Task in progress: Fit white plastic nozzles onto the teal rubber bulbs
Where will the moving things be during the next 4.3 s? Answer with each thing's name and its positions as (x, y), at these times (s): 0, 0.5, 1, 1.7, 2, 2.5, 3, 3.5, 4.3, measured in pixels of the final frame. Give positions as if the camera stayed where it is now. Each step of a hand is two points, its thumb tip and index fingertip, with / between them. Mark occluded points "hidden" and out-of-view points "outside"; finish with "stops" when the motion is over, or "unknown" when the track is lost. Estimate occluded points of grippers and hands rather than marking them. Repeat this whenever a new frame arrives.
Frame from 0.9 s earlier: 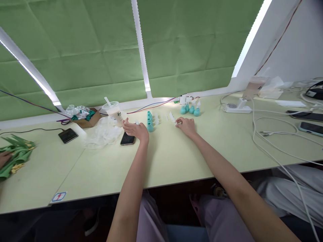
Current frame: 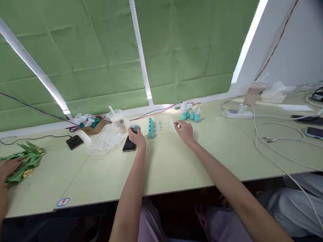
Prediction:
teal rubber bulb: (135, 129) (165, 131) (168, 135) (167, 132) (167, 132) (163, 132) (155, 127) (144, 126) (153, 127)
translucent plastic insert: hidden (169, 124) (169, 125) (171, 126) (171, 127) (166, 126) (157, 121) hidden hidden
left hand: (137, 126)/(134, 125) (168, 131)/(167, 127) (170, 131)/(170, 136) (170, 132)/(170, 133) (169, 132)/(170, 133) (166, 131)/(165, 131) (157, 126)/(157, 126) (146, 124)/(148, 124) (155, 126)/(154, 124)
right hand: (176, 125)/(174, 125) (172, 125)/(170, 121) (171, 127)/(171, 128) (174, 125)/(173, 127) (175, 125)/(173, 127) (189, 116)/(187, 117) (173, 128)/(173, 129) (166, 125)/(164, 125) (161, 120)/(161, 121)

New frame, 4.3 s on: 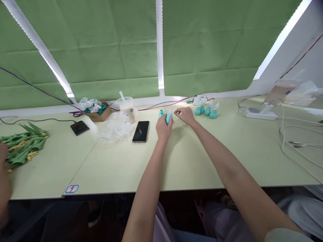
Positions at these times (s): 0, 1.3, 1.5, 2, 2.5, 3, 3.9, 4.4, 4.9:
teal rubber bulb: (168, 118) (184, 127) (175, 115) (165, 128) (163, 131) (162, 132) (168, 132) stops
teal rubber bulb: (213, 114) (213, 114) (213, 114) (213, 114) (213, 114) (213, 114) (213, 114) (214, 113) (207, 106)
white plastic nozzle: (217, 106) (217, 106) (217, 106) (217, 106) (217, 106) (217, 106) (216, 105) (216, 105) (215, 98)
translucent plastic insert: hidden (229, 99) (200, 111) (172, 123) (172, 124) (170, 123) (175, 126) stops
left hand: (171, 117)/(169, 115) (185, 124)/(181, 129) (175, 115)/(171, 116) (166, 126)/(163, 124) (165, 134)/(162, 130) (163, 134)/(161, 128) (163, 121)/(159, 123) (157, 114)/(157, 121) (174, 117)/(169, 113)
right hand: (175, 112)/(174, 114) (225, 103)/(223, 99) (200, 111)/(197, 108) (171, 125)/(170, 123) (171, 126)/(170, 123) (170, 125)/(168, 123) (220, 99)/(229, 90) (216, 107)/(218, 103) (212, 98)/(213, 94)

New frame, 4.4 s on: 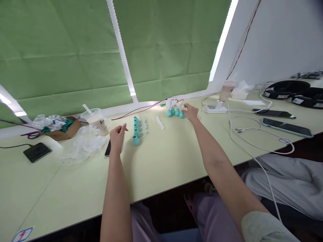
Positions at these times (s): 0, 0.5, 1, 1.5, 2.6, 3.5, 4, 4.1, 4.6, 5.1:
teal rubber bulb: (182, 115) (170, 112) (150, 130) (150, 133) (136, 128) (124, 130) (126, 129) (127, 129) (131, 129) (132, 129)
white plastic nozzle: (182, 108) (176, 104) (160, 127) (156, 127) (139, 120) (129, 119) (130, 119) (131, 119) (135, 119) (137, 120)
left hand: (126, 125)/(128, 132) (142, 126)/(138, 122) (152, 133)/(151, 126) (155, 132)/(153, 129) (140, 126)/(137, 123) (131, 125)/(129, 125) (133, 125)/(131, 125) (133, 125)/(131, 124) (137, 126)/(134, 125) (138, 126)/(136, 124)
right hand: (183, 110)/(184, 106) (173, 104)/(174, 100) (158, 128)/(159, 125) (157, 128)/(154, 125) (171, 118)/(170, 120) (150, 124)/(150, 126) (152, 124)/(152, 126) (153, 124)/(152, 126) (154, 126)/(155, 127) (151, 126)/(151, 127)

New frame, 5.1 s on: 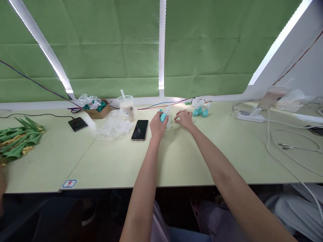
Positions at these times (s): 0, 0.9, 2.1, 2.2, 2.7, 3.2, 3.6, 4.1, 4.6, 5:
teal rubber bulb: (163, 118) (171, 121) (173, 125) (174, 123) (172, 122) (160, 126) (153, 128) stops
white plastic nozzle: (168, 110) (177, 116) (193, 119) (193, 120) (186, 122) (189, 122) (186, 123) (186, 122) (182, 125) (180, 125)
translucent plastic insert: hidden hidden (177, 119) (176, 117) (176, 118) (161, 119) (150, 121) stops
left hand: (167, 116)/(164, 114) (175, 121)/(172, 118) (178, 123)/(176, 126) (180, 121)/(178, 122) (180, 120)/(176, 121) unknown
right hand: (175, 120)/(175, 121) (181, 110)/(175, 112) (191, 120)/(189, 118) (192, 119)/(188, 118) (188, 121)/(185, 121) (190, 119)/(188, 120) (189, 121)/(187, 123) (189, 120)/(188, 121) (185, 124)/(185, 125) (184, 123)/(183, 124)

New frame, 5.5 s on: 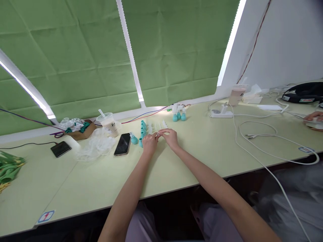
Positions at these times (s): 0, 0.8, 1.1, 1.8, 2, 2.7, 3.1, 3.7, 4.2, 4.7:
teal rubber bulb: (134, 140) (134, 140) (134, 140) (134, 140) (134, 140) (134, 140) (134, 140) (135, 140) (135, 140) (134, 131)
white plastic nozzle: (157, 134) (160, 134) (152, 129) (147, 129) (147, 129) (149, 130) (154, 132) (170, 132) stops
translucent plastic insert: (132, 135) (132, 135) (132, 135) (132, 135) (132, 135) (132, 135) (132, 135) (132, 135) (132, 136) (133, 127)
left hand: (159, 134)/(157, 136) (160, 135)/(158, 134) (153, 130)/(152, 128) (147, 130)/(148, 127) (148, 130)/(149, 128) (149, 131)/(150, 129) (154, 133)/(154, 133) (136, 131)/(127, 124) (136, 139)/(134, 137) (136, 129)/(135, 127)
right hand: (159, 132)/(158, 133) (161, 130)/(161, 129) (165, 127)/(165, 126) (161, 128)/(158, 129) (162, 129)/(159, 130) (160, 126)/(158, 127) (156, 134)/(152, 132) (170, 134)/(171, 133) stops

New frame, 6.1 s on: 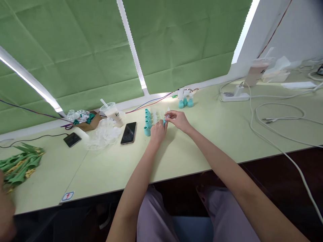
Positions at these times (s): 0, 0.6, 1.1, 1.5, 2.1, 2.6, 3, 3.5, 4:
teal rubber bulb: (165, 122) (135, 116) (133, 118) (136, 118) (136, 111) (140, 115) (138, 113) stops
teal rubber bulb: (190, 103) (190, 103) (190, 103) (190, 103) (190, 103) (190, 103) (190, 101) (191, 99) (164, 120)
translucent plastic insert: (166, 118) (164, 121) (155, 127) (156, 127) (155, 128) (155, 128) (155, 128) (155, 128) hidden
left hand: (166, 123)/(163, 124) (136, 116)/(136, 114) (135, 117)/(134, 116) (139, 117)/(137, 116) (138, 113)/(136, 111) (140, 114)/(138, 112) (133, 109)/(130, 106) (145, 114)/(147, 110) (169, 119)/(168, 117)
right hand: (164, 120)/(164, 117) (165, 121)/(162, 121) (156, 129)/(153, 127) (156, 129)/(153, 124) (170, 114)/(166, 113) (172, 113)/(168, 112) (185, 103)/(186, 96) (188, 93)/(188, 92) (170, 116)/(169, 113)

